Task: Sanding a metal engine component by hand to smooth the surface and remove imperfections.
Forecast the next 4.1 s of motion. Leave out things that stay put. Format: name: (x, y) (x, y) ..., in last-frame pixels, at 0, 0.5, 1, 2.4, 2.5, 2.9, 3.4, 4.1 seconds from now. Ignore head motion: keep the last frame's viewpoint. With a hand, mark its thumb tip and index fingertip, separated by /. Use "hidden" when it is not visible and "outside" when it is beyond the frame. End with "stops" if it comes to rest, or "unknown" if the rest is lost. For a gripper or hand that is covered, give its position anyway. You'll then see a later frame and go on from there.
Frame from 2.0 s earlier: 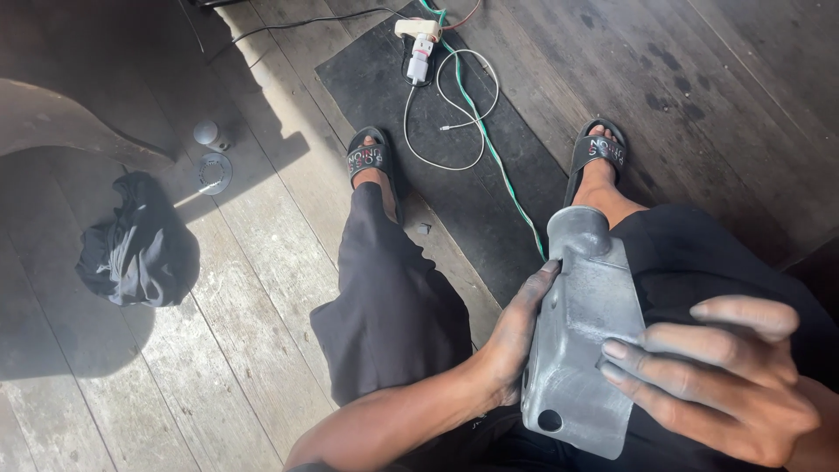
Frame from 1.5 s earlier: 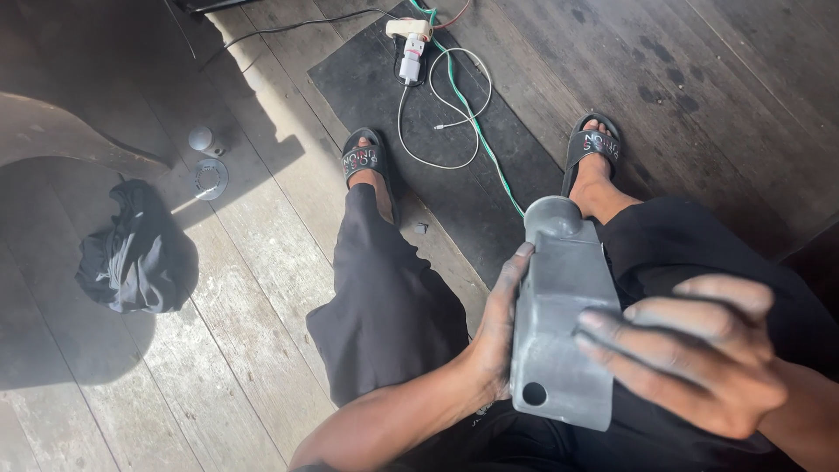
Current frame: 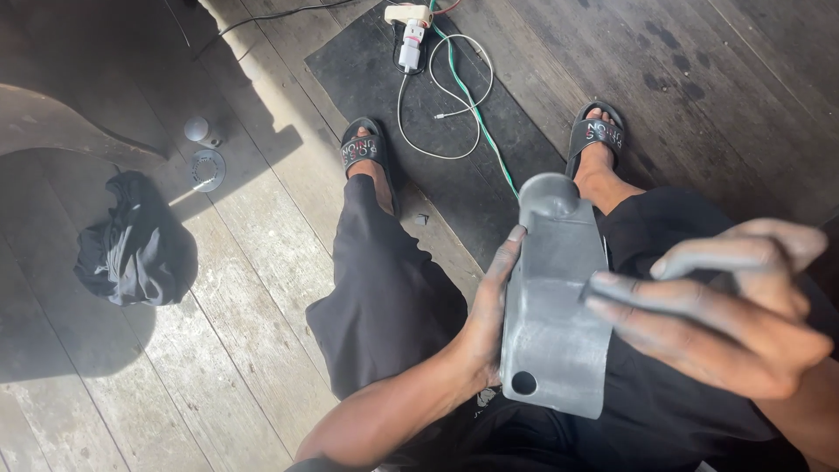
grey metal engine cover: (556, 295) (489, 263) (473, 280) (508, 249) (501, 246) (448, 260) (445, 267) (451, 272)
small dark sandpaper piece: (589, 291) (526, 298) (506, 284) (559, 314) (566, 303) (558, 297) (547, 289) (537, 344)
left hand: (510, 237)/(537, 243) (448, 226)/(506, 218) (464, 220)/(504, 209) (446, 231)/(499, 211) (440, 232)/(490, 206) (420, 250)/(472, 207) (422, 256)/(471, 204) (416, 264)/(458, 202)
right hand: (596, 312)/(589, 315) (531, 294)/(522, 311) (510, 297)/(504, 298) (573, 300)/(552, 321) (576, 318)/(556, 322) (544, 394)/(558, 296) (525, 416)/(524, 330) (542, 417)/(541, 316)

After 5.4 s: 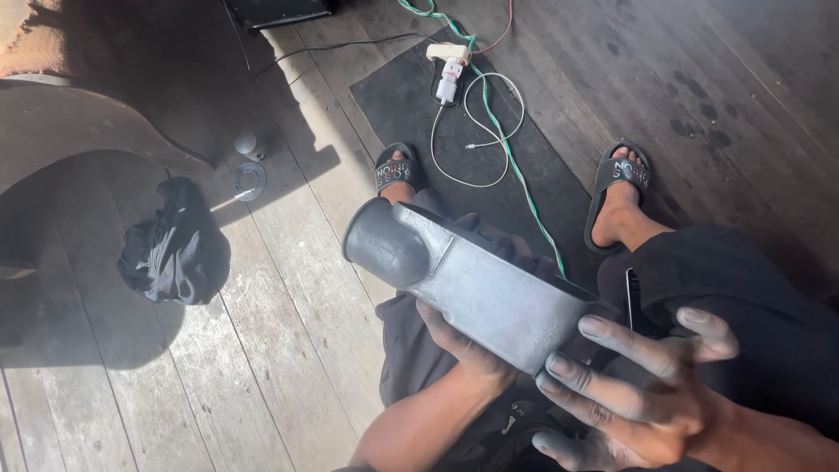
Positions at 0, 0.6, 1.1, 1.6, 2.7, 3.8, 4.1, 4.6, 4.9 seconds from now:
grey metal engine cover: (472, 288) (470, 283) (447, 284) (455, 282) (466, 279) (528, 251) (525, 250) (517, 261) (525, 253)
small dark sandpaper piece: hidden (559, 340) hidden hidden hidden hidden hidden (568, 282) hidden
left hand: (431, 291)/(469, 226) (431, 283)/(478, 224) (425, 274)/(487, 221) (429, 272)/(497, 223) (438, 268)/(511, 235) (466, 239)/(533, 217) (460, 245)/(527, 223) (457, 250)/(523, 225) (463, 252)/(534, 228)
right hand: (548, 412)/(555, 355) (545, 416)/(556, 326) (525, 427)/(522, 349) (523, 430)/(528, 327) (525, 430)/(535, 330) (531, 386)/(562, 285) (542, 389)/(571, 273) (535, 424)/(556, 296) (548, 415)/(576, 289)

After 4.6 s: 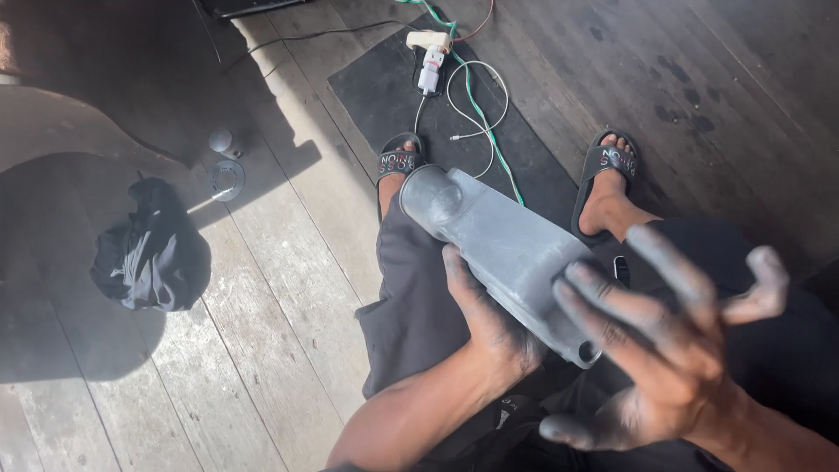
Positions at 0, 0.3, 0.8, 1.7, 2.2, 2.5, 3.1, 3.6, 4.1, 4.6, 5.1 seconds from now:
grey metal engine cover: (506, 258) (514, 250) (516, 254) (524, 252) (515, 262) (517, 267) (519, 267) (518, 272) (522, 264) (519, 269) (503, 282)
small dark sandpaper piece: (561, 282) hidden hidden hidden hidden hidden hidden hidden hidden (613, 286) (615, 303)
left hand: (445, 249)/(511, 221) (451, 251)/(522, 223) (452, 256)/(520, 228) (451, 262)/(519, 230) (448, 273)/(518, 239) (448, 266)/(518, 234) (454, 270)/(521, 238) (457, 265)/(521, 233) (460, 266)/(528, 235) (481, 278)/(521, 247) (478, 282)/(514, 251)
right hand: (530, 429)/(548, 296) (543, 419)/(568, 288) (564, 423)/(580, 287) (578, 430)/(582, 296) (576, 449)/(567, 335) outside/(564, 346) (581, 449)/(583, 315) (573, 457)/(575, 322) (588, 445)/(593, 293) (622, 447)/(606, 317) (624, 468)/(601, 348)

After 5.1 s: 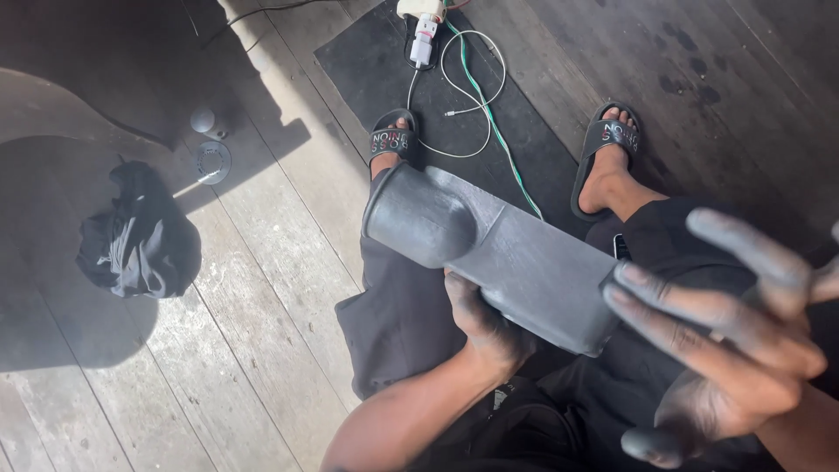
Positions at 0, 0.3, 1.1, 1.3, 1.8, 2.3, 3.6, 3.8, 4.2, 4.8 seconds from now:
grey metal engine cover: (496, 260) (508, 259) (533, 256) (554, 257) (566, 292) (556, 269) (540, 269) (541, 274) (546, 288) (548, 297)
small dark sandpaper piece: (612, 283) (600, 309) (619, 276) (609, 289) (589, 317) (573, 339) (571, 305) (566, 323) (560, 362) (601, 328)
left hand: (468, 260)/(508, 226) (469, 262)/(510, 226) (467, 241)/(532, 219) (487, 226)/(550, 224) (518, 229)/(548, 244) (518, 228)/(546, 244) (502, 230)/(536, 240) (499, 230)/(533, 238) (511, 240)/(539, 251) (515, 247)/(538, 258)
right hand: (615, 456)/(595, 330) (604, 404)/(599, 315) (603, 467)/(583, 321) (600, 464)/(584, 323) (651, 328)/(594, 358) (635, 329)/(595, 345) (592, 314)/(576, 322) (601, 299)/(571, 321) (622, 338)/(587, 358) (632, 328)/(611, 348)

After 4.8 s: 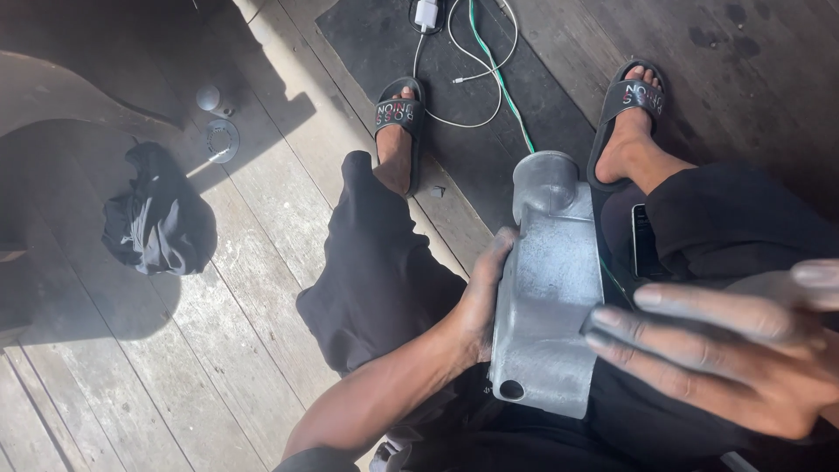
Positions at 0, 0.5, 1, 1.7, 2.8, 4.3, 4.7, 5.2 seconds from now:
grey metal engine cover: (548, 286) (553, 285) (551, 286) (559, 283) (538, 265) (560, 292) (561, 304) (557, 278)
small dark sandpaper piece: (590, 326) (583, 306) (593, 325) (584, 360) (577, 276) (592, 297) (604, 235) (564, 277)
left hand: (507, 235)/(544, 242) (504, 234)/(551, 242) (504, 235)/(555, 247) (509, 238)/(559, 247) (480, 227)/(537, 225) (513, 241)/(563, 253) (510, 245)/(563, 251) (505, 237)/(562, 234)
right hand: (626, 326)/(598, 349) (607, 322)/(590, 336) (612, 350)/(593, 364) (604, 376)/(597, 391) (587, 292)/(590, 294) (604, 343)/(591, 343) (588, 272)/(573, 273) (588, 283)/(576, 287)

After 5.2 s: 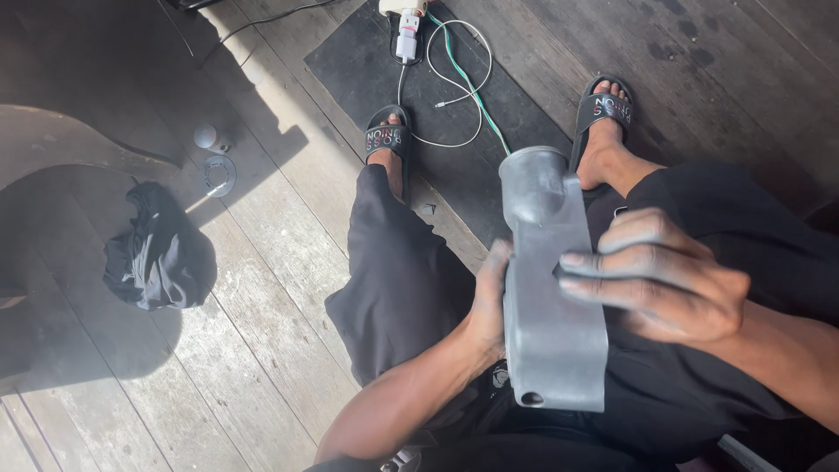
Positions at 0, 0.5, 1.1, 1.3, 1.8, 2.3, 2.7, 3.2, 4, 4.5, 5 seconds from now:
grey metal engine cover: (553, 278) (560, 283) (568, 289) (568, 291) (565, 292) (569, 292) (568, 294) (568, 296) (572, 294) stops
small dark sandpaper piece: (560, 273) (550, 277) (576, 316) (533, 303) (580, 316) (573, 314) hidden hidden hidden hidden hidden
left hand: (501, 242)/(554, 237) (514, 233)/(552, 239) (526, 237)/(555, 237) (526, 239)/(567, 244) (520, 239)/(549, 240) (522, 239)/(558, 245) (522, 240)/(555, 251) (522, 244)/(565, 251) (521, 241)/(565, 247) (528, 241)/(566, 249) (525, 245)/(559, 245)
right hand: (582, 277)/(572, 280) (577, 303)/(559, 304) (593, 342)/(581, 341) (572, 326)/(553, 319) (580, 334)/(578, 340) (573, 324)/(568, 334) (594, 326)/(586, 335) (581, 326)/(565, 327) (582, 330)/(560, 325) (615, 344)/(584, 341) (613, 346)/(584, 337)

